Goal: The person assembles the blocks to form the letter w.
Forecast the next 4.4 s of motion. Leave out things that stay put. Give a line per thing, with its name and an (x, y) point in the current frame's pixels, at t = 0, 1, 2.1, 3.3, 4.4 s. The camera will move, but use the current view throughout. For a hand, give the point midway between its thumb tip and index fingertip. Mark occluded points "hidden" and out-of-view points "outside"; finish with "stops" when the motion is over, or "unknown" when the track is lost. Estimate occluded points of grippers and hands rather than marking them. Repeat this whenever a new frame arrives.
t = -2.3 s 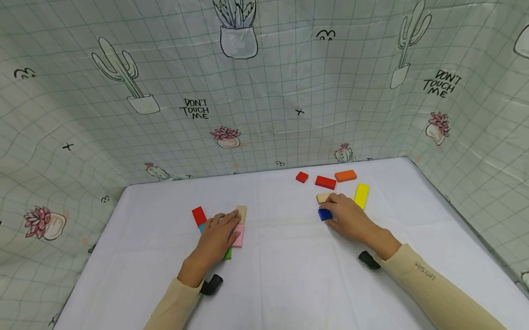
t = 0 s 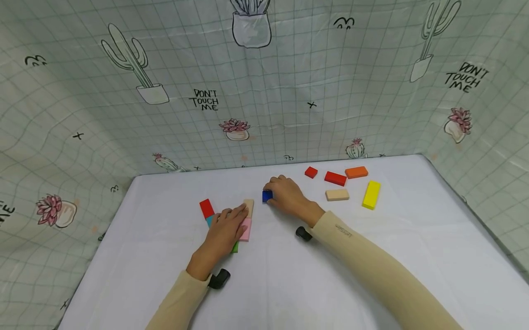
right hand: (268, 195) (261, 195) (259, 196) (306, 192) (333, 188)

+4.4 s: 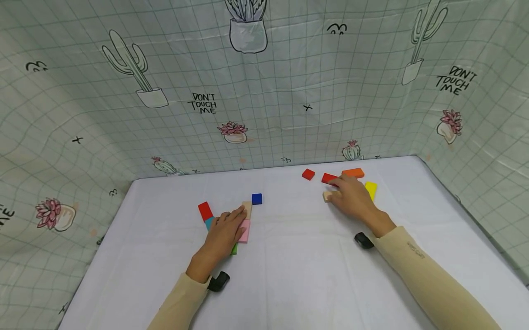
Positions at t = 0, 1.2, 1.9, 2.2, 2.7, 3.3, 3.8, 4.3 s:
natural wood rectangular block: (332, 195) (325, 198) (306, 201) (293, 205) (280, 210) (274, 211) (271, 210) (268, 210)
right hand: (330, 189) (324, 200) (307, 201) (294, 205) (281, 210) (275, 211) (272, 211) (269, 211)

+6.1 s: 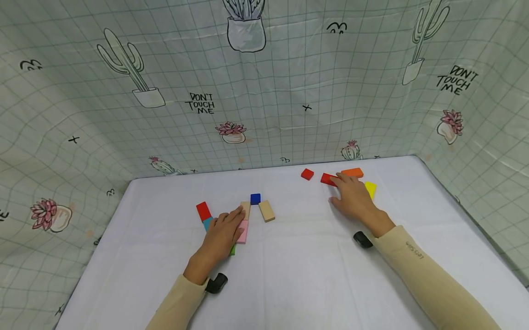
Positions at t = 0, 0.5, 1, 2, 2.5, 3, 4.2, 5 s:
red rectangular block: (330, 180) (329, 180) (323, 188) (322, 189) (311, 201) (296, 216) (278, 237) (276, 231)
right hand: (332, 188) (333, 190) (326, 193) (322, 189) (311, 201) (297, 215) (279, 235) (277, 231)

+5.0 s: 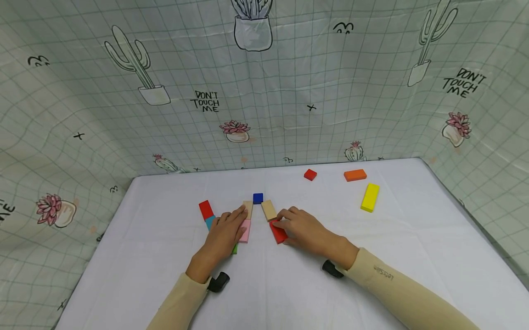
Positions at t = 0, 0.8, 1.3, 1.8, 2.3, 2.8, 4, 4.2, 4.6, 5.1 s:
left hand: (250, 220) (250, 220) (250, 220) (250, 220) (260, 220) (277, 221) (281, 221) stops
right hand: (280, 231) (278, 229) (279, 230) (290, 231) (300, 228) (309, 216) (316, 194) (316, 191) (314, 184) (312, 177)

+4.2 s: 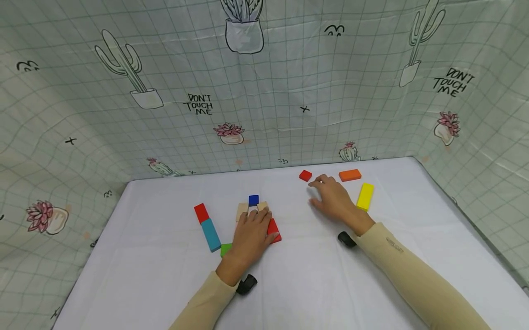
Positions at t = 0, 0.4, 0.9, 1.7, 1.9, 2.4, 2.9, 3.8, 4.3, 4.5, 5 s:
small red square block: (306, 176) (306, 176) (305, 176) (304, 177) (303, 179) (298, 197) (292, 225) (288, 244) stops
right hand: (311, 192) (309, 185) (307, 178) (307, 178) (307, 179) (301, 196) (295, 225) (291, 243) (300, 233) (316, 221) (354, 203)

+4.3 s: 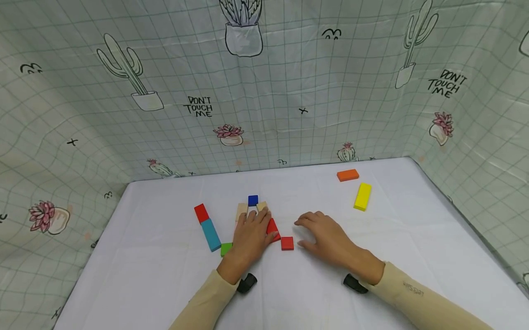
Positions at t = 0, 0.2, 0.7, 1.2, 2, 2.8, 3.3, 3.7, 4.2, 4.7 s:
long yellow block: (362, 196) (362, 196) (362, 196) (362, 196) (357, 200) (318, 219) (306, 222) (302, 224) stops
right hand: (299, 233) (315, 221) (352, 203) (359, 199) (355, 200) (316, 220) (304, 224) (301, 225) (300, 224) (311, 208)

